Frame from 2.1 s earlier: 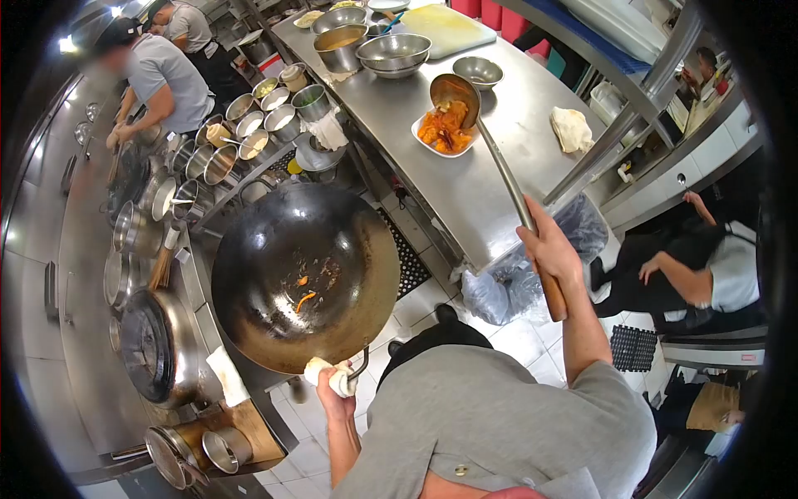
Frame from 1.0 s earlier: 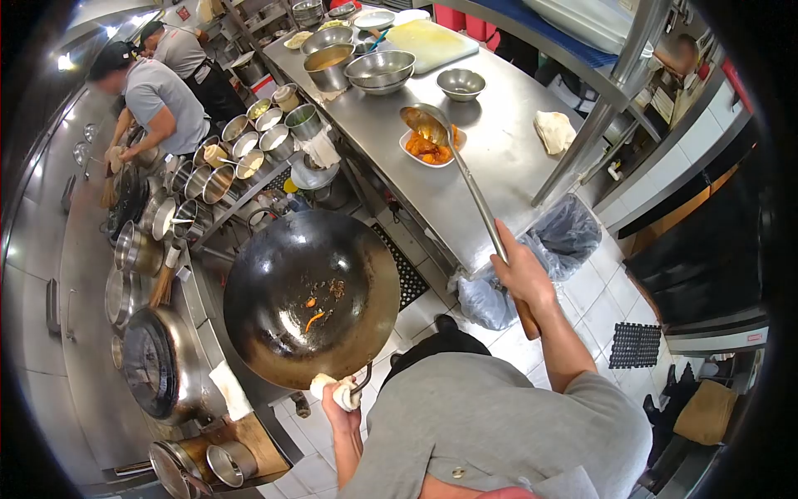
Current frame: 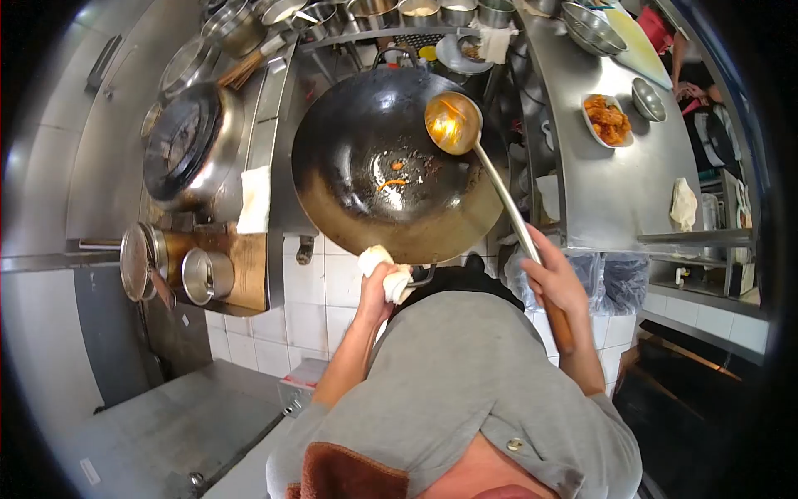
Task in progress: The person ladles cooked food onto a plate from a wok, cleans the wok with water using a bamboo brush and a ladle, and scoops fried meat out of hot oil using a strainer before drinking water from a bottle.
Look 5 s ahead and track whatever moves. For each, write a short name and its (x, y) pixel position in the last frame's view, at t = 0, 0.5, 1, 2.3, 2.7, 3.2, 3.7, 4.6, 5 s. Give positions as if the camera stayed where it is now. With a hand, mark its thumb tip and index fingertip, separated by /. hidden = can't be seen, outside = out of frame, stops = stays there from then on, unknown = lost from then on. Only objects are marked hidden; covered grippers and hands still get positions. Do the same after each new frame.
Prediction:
black wok: (399, 165) (396, 173) (389, 182) (301, 122) (190, 128) (181, 128) (174, 131) stops
long steel ladle with wooden handle: (505, 202) (427, 238) (465, 210) (656, 184) (618, 166) (606, 158) (623, 171) (634, 164) (627, 168)
crumpled white cloth: (387, 272) (397, 250) (381, 266) (295, 231) (195, 173) (178, 139) (406, 108) (616, 186) (620, 200)
left hand: (390, 264)/(400, 264) (400, 240)/(402, 241) (383, 258)/(392, 259) (279, 212)/(300, 211) (186, 166)/(195, 160) (171, 137)/(174, 130) (407, 93)/(418, 97) (626, 181)/(630, 189) (628, 187)/(632, 198)
right hand: (524, 265)/(524, 229) (477, 271)/(458, 255) (498, 248)/(481, 229) (645, 240)/(656, 216) (596, 214)/(621, 198) (572, 205)/(601, 195) (591, 226)/(617, 213) (600, 228)/(624, 212) (588, 234)/(610, 223)

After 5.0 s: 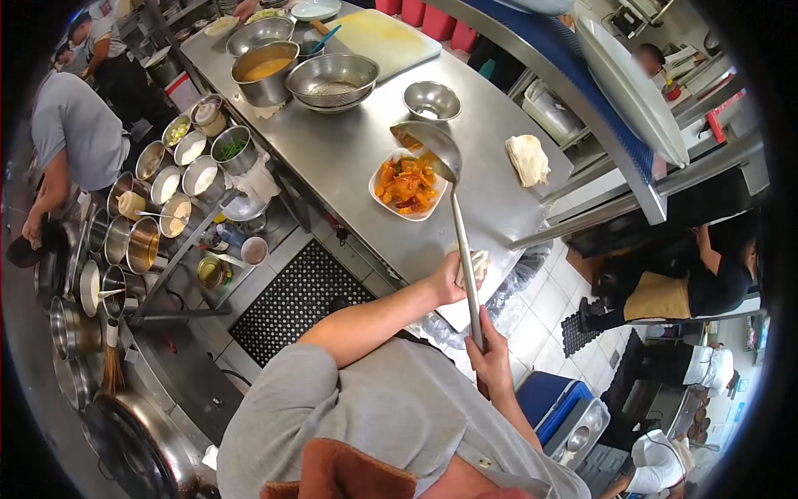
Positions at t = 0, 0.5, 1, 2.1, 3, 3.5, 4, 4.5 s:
long steel ladle with wooden handle: (460, 237) (487, 248) (425, 278) (61, 436) (59, 422) (61, 389) (58, 405) (63, 402)
crumpled white cloth: (473, 268) (408, 280) (270, 372) (187, 466) (305, 398) (241, 453) (148, 478) (136, 452)
left hand: (472, 247)/(483, 255) (409, 267)/(423, 270) (264, 361)/(272, 358) (185, 470)/(183, 453) (301, 394)/(305, 399) (236, 449)/(240, 446) (147, 487)/(140, 473) (131, 455)/(130, 452)
right hand: (466, 341)/(479, 309) (495, 337)/(500, 300) (474, 338)/(439, 315) (69, 420)/(68, 417) (69, 406)/(67, 402) (64, 386)/(64, 383) (47, 386)/(56, 398) (67, 388)/(67, 387)

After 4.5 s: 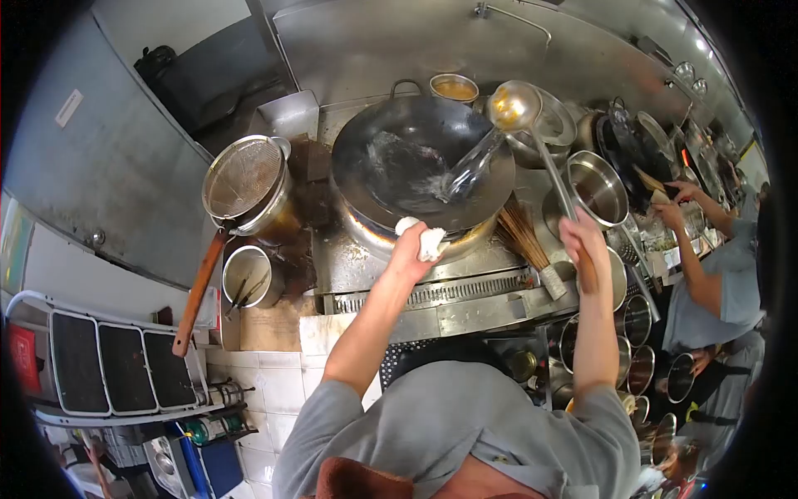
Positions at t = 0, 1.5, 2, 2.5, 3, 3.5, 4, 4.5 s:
long steel ladle with wooden handle: (551, 175) (420, 208) (370, 205) (394, 223) (364, 246) (370, 237) (386, 232) (391, 221)
crumpled white cloth: (423, 238) (363, 224) (367, 248) (360, 242) (335, 262) (345, 258) (355, 253) (350, 246)
bamboo wok brush: (529, 245) (529, 245) (528, 242) (559, 233) (424, 175) (425, 175) (428, 169) (425, 167)
left hand: (423, 223)/(427, 224) (352, 216)/(387, 210) (384, 250)/(387, 247) (346, 227)/(382, 228) (323, 253)/(357, 255) (336, 248)/(355, 245) (349, 247)/(372, 246) (345, 238)/(372, 237)
right hand: (565, 221)/(562, 210) (505, 238)/(497, 246) (559, 284)/(562, 261) (599, 290)/(589, 278) (463, 191)/(453, 166) (463, 183)/(447, 160) (471, 172)/(460, 163) (471, 178)/(462, 167)

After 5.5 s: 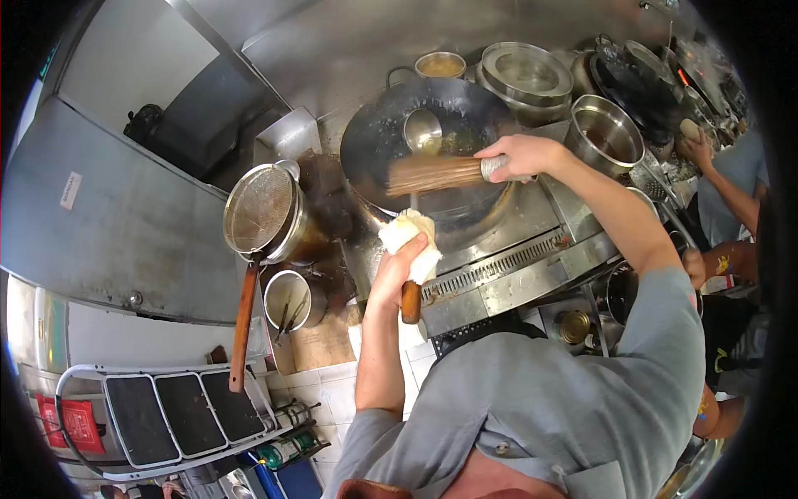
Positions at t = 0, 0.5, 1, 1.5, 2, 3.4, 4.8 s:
long steel ladle with wooden handle: (415, 206) (400, 197) (384, 216) (392, 204) (410, 212) (374, 319) (377, 321)
crumpled white cloth: (411, 242) (374, 227) (395, 261) (396, 263) (402, 245) (401, 392) (456, 217)
bamboo wok brush: (446, 173) (445, 128) (437, 182) (435, 126) (429, 126) (395, 140) (404, 140)
left hand: (419, 234)/(425, 234) (369, 218)/(392, 218) (379, 263)/(380, 249) (374, 254)/(373, 251) (411, 238)/(418, 241) (404, 408)/(390, 389) (458, 205)/(462, 206)
right hand: (498, 178)/(480, 156) (497, 153)/(485, 130) (496, 192)/(475, 166) (494, 159)/(474, 135) (472, 149)/(458, 124) (429, 151)/(422, 131) (448, 153)/(436, 133)

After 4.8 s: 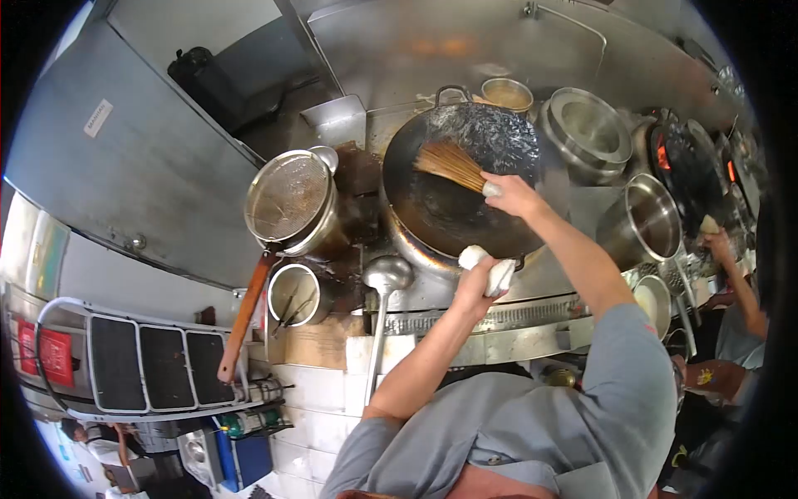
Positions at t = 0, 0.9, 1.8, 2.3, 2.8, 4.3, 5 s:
black wok: (471, 181) (474, 176) (435, 158) (428, 158) (438, 160) (477, 184) (477, 184)
long steel ladle with wooden handle: (378, 339) (378, 339) (378, 339) (378, 339) (378, 339) (378, 339) (375, 360)
crumpled white cloth: (487, 268) (472, 263) (424, 271) (434, 297) (428, 297) (432, 336) (323, 398)
bamboo wok brush: (456, 168) (465, 147) (576, 294) (589, 248) (549, 219) (571, 288) (571, 288)
left hand: (494, 258)/(496, 259) (476, 254)/(477, 249) (427, 263)/(419, 251) (443, 296)/(411, 280) (436, 295)/(406, 283) (437, 325)/(444, 322) (330, 392)/(324, 384)
right hand: (496, 196)/(490, 171) (485, 184)/(485, 174) (573, 351)/(593, 326) (598, 327)/(614, 288) (609, 267)/(592, 234) (522, 380)/(523, 361) (363, 396)/(366, 404)

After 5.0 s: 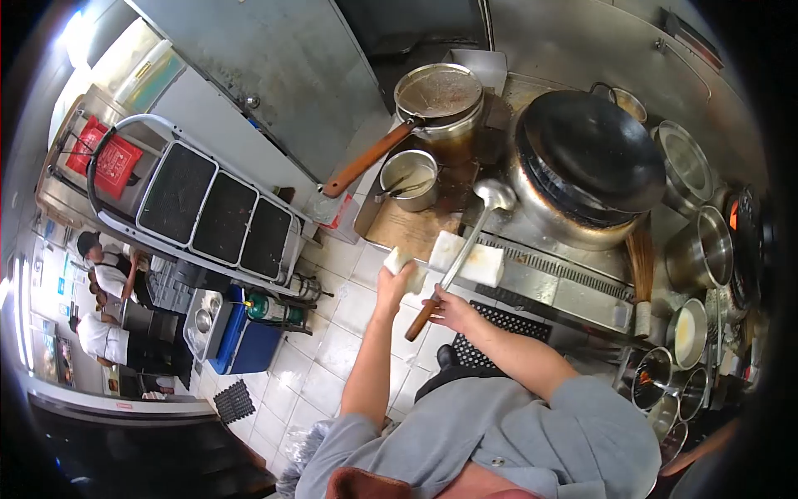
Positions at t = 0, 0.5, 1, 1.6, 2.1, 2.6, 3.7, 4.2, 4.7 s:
long steel ladle with wooden handle: (461, 257) (509, 268) (567, 235) (521, 121) (470, 115) (473, 111) (471, 108) (478, 107) (461, 117)
crumpled white cloth: (403, 267) (420, 230) stops
mesh strainer set with wooden handle: (431, 97) (431, 97) (433, 98) (404, 34) (418, 48) (421, 58) (418, 76) (408, 79) (407, 80)
left hand: (412, 264)/(408, 257) (426, 242)/(411, 229) (369, 151)/(388, 161) (363, 132)/(372, 130) (372, 145)/(376, 139) (373, 162)/(376, 154) (383, 186)/(379, 176) (395, 184)/(390, 177) (391, 184)/(383, 173)
right hand: (437, 285)/(432, 299) (498, 331)/(505, 332) (545, 317)/(547, 316) (523, 140)/(529, 141) (498, 123)/(484, 108) (488, 105)/(486, 105) (462, 99)/(468, 95) (470, 99)/(475, 96) (453, 97)/(455, 102)

